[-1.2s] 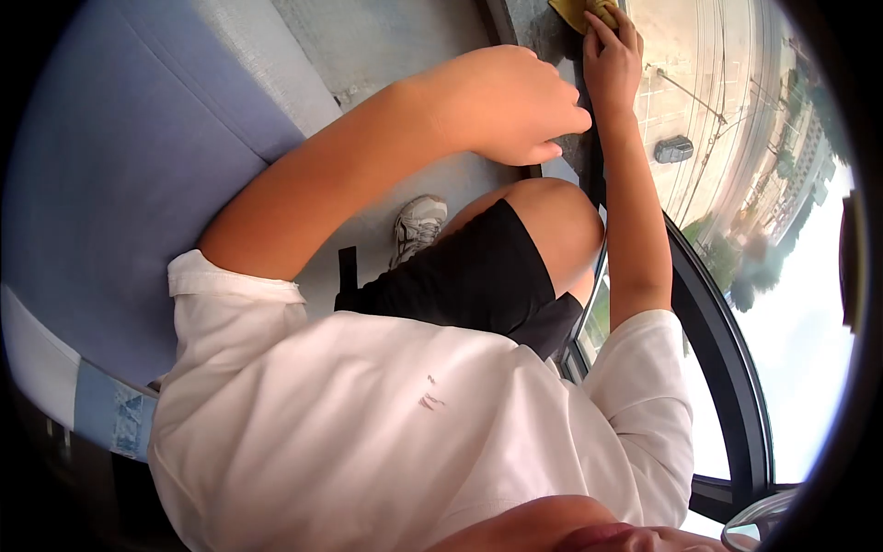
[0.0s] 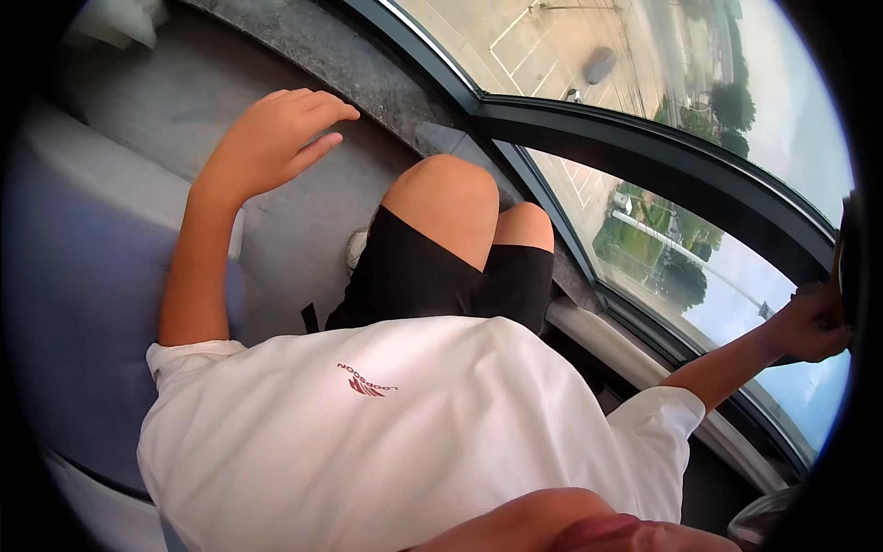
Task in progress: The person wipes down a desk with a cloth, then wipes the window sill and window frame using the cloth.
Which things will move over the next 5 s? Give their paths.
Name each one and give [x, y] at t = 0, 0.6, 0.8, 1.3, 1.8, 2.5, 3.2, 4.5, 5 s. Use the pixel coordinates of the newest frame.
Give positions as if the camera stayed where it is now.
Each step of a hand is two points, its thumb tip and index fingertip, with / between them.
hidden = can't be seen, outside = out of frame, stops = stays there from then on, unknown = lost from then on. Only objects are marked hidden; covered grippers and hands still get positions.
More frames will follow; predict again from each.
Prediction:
yellow cleaning cloth: hidden [665, 136] [587, 113] [717, 164] [813, 238] [670, 302] [715, 411] outside outside
left hand: [333, 137]/[349, 117] [334, 148]/[350, 122] [336, 144]/[353, 115] [342, 157]/[355, 123] [334, 157]/[343, 131] [206, 140]/[207, 146] [667, 453]/[663, 442] unknown

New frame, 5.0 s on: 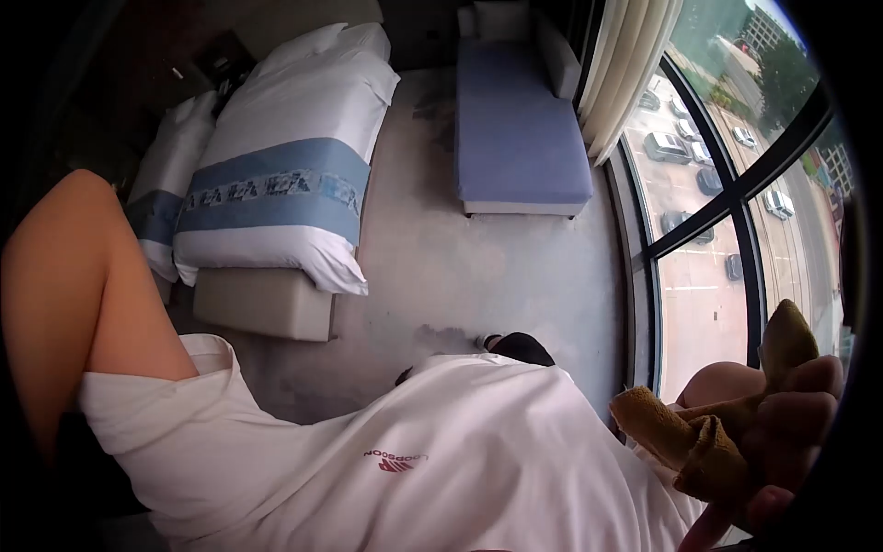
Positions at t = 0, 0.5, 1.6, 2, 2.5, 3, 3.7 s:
yellow cleaning cloth: [717, 435] [537, 347] [671, 264] [611, 211] [559, 172] [693, 164] hidden
right hand: outside/[737, 522] [537, 335]/[550, 306] [679, 277]/[672, 267] [629, 197]/[610, 199] [581, 160]/[560, 165] [715, 164]/[702, 154] unknown

